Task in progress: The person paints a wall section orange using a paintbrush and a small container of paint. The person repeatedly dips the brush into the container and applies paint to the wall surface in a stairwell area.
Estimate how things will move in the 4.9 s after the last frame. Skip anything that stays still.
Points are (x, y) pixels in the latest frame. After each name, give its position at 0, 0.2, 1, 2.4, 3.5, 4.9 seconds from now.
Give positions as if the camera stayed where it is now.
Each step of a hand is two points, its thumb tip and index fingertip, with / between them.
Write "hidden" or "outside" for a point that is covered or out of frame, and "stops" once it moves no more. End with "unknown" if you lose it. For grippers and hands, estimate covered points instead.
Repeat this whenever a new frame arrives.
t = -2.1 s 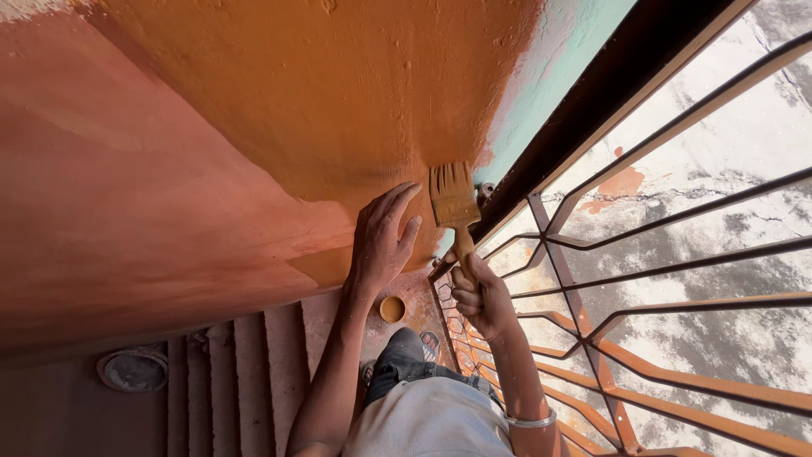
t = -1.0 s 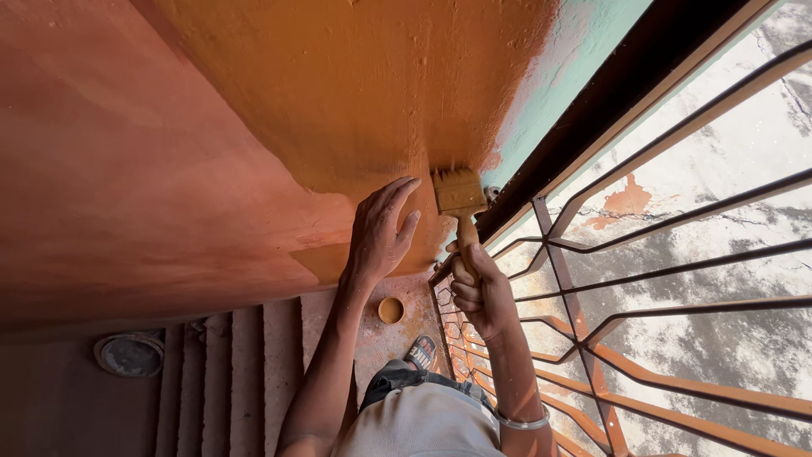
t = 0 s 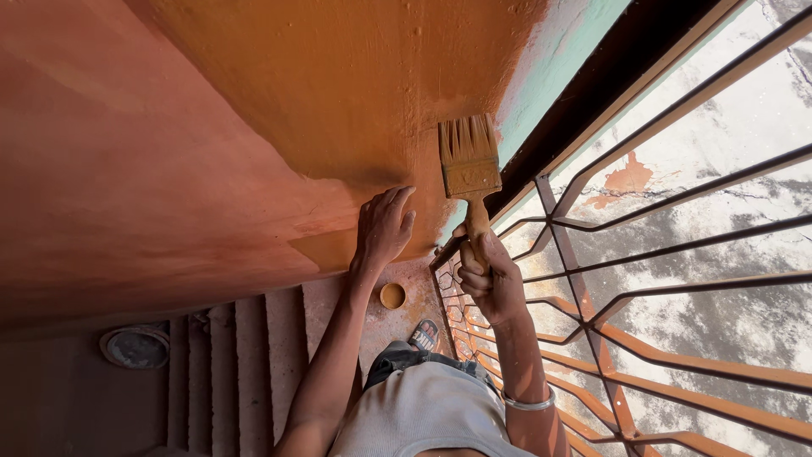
paint-covered flat paintbrush: (473, 189) (446, 225) (447, 244) (448, 216) (458, 199) (447, 236)
left hand: (411, 213)/(409, 186) (410, 214)/(408, 186) (412, 208)/(409, 178) (412, 222)/(414, 199) (398, 229)/(417, 205) (394, 227)/(411, 210)
right hand: (490, 236)/(461, 238) (458, 251)/(439, 255) (453, 258)/(437, 263) (461, 245)/(442, 248) (475, 241)/(455, 242) (453, 251)/(439, 257)

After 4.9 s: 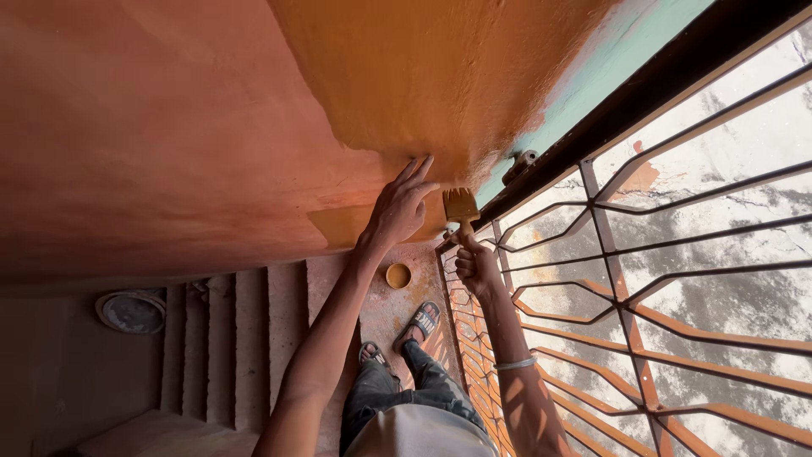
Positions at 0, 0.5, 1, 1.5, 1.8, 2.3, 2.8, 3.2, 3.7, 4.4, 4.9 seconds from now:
paint-covered flat paintbrush: (463, 218) (484, 186) (435, 255) (415, 281) (413, 283) (408, 278) (411, 293) (414, 298) (413, 303) (413, 307) (420, 286)
left hand: (416, 204)/(434, 188) (419, 203)/(431, 189) (403, 247)/(408, 233) (389, 297)/(387, 292) (390, 296)/(388, 293) (392, 293)/(388, 292) stops
right hand: (469, 234)/(454, 238) (490, 218)/(471, 215) (450, 270)/(435, 280) (418, 284)/(430, 286) (411, 280)/(419, 279) (412, 284)/(410, 277) (422, 299)/(418, 290) (423, 310)/(417, 298) (423, 317)/(419, 308) (424, 319)/(416, 307) (431, 283)/(432, 287)

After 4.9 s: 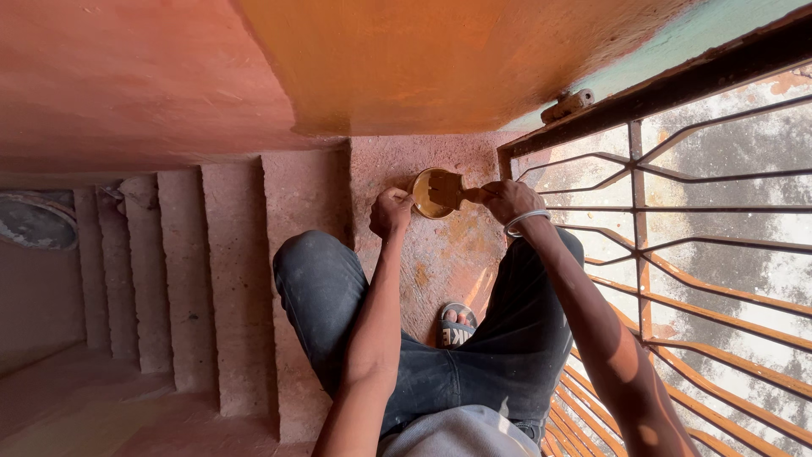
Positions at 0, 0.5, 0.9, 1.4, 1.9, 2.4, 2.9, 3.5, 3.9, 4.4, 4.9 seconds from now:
paint-covered flat paintbrush: (462, 193) (475, 202) (481, 202) outside hidden hidden hidden hidden hidden hidden hidden
left hand: (413, 195)/(406, 197) (410, 196)/(405, 198) (407, 200)/(401, 199) (468, 29)/(457, 4) unknown
right hand: (483, 191)/(482, 197) (496, 198)/(508, 206) (494, 206)/(518, 217) (631, 66)/(607, 58) unknown

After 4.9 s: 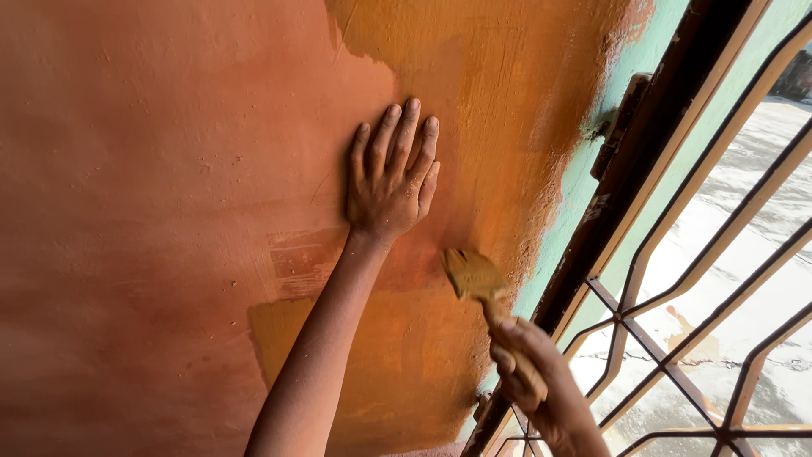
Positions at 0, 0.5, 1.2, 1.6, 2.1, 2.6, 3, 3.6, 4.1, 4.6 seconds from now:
paint-covered flat paintbrush: (485, 296) (552, 142) (470, 344) (502, 257) (468, 355) (458, 377) (484, 308) (453, 406) (521, 132) (455, 411)
left hand: (436, 164)/(433, 121) (434, 186)/(433, 146) (430, 214)/(432, 180) (427, 234)/(428, 199) (426, 240)/(429, 209) (421, 247)/(427, 216) (422, 249)/(426, 218) (424, 238)/(426, 205) stops
right hand: (508, 326)/(500, 333) (592, 182)/(549, 166) (484, 359)/(476, 365) (524, 301)/(505, 285) (482, 380)/(475, 382) (472, 399)/(464, 399) (506, 346)/(496, 344) (464, 419)/(457, 425) (542, 177)/(525, 178) (470, 426)/(462, 430)

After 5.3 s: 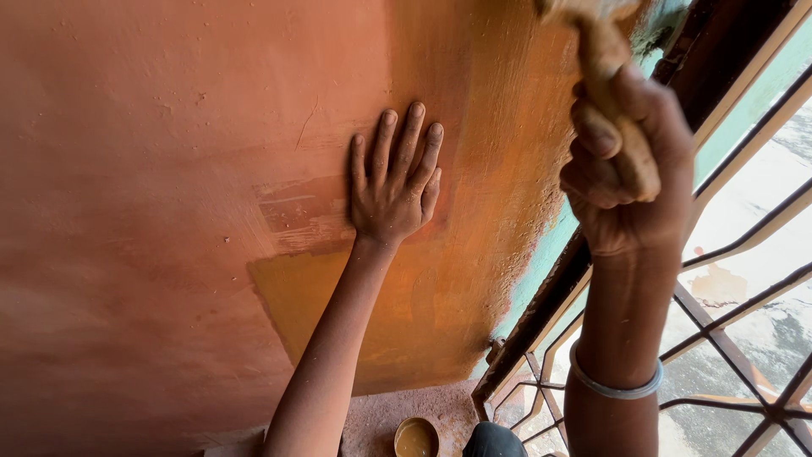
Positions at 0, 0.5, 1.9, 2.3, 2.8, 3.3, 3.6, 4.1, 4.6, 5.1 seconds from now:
paint-covered flat paintbrush: (596, 25) (470, 339) (476, 317) (481, 320) (455, 380) (517, 244) (455, 371) (552, 192) (465, 365) (520, 245)
left hand: (436, 168)/(438, 125) (433, 173)/(434, 134) (426, 200)/(434, 165) (423, 204)/(429, 169) (424, 202)/(430, 167) (424, 207)/(429, 172) (423, 201)/(430, 166) (420, 202)/(425, 166) (419, 197)/(425, 161) (421, 208)/(426, 174)
right hand: (627, 82)/(598, 91) (484, 352)/(477, 356) (483, 352)/(478, 348) (495, 352)/(494, 356) (465, 393)/(459, 394) (524, 304)/(520, 294) (464, 386)/(461, 389) (580, 265)/(562, 248) (481, 381)/(471, 384) (534, 306)/(521, 287)

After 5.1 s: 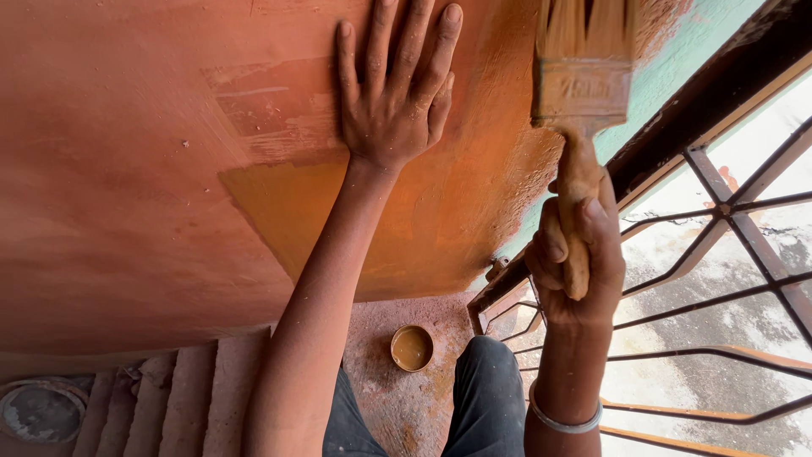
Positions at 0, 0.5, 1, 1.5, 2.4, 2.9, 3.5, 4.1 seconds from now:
paint-covered flat paintbrush: (579, 127) (489, 243) (483, 264) (543, 205) (483, 243) (500, 237) (460, 283) (452, 306)
left hand: (442, 73)/(453, 15) (441, 69)/(452, 13) (439, 76)/(450, 21) (435, 79)/(447, 28) (450, 78)/(453, 37) (450, 78)/(457, 38) (442, 76)/(449, 34) (439, 81)/(448, 31)
right hand: (586, 210)/(568, 186) (501, 270)/(497, 268) (488, 294)/(482, 292) (545, 265)/(534, 255) (490, 280)/(476, 279) (508, 285)/(481, 283) (471, 306)/(451, 317) (460, 324)/(445, 332)

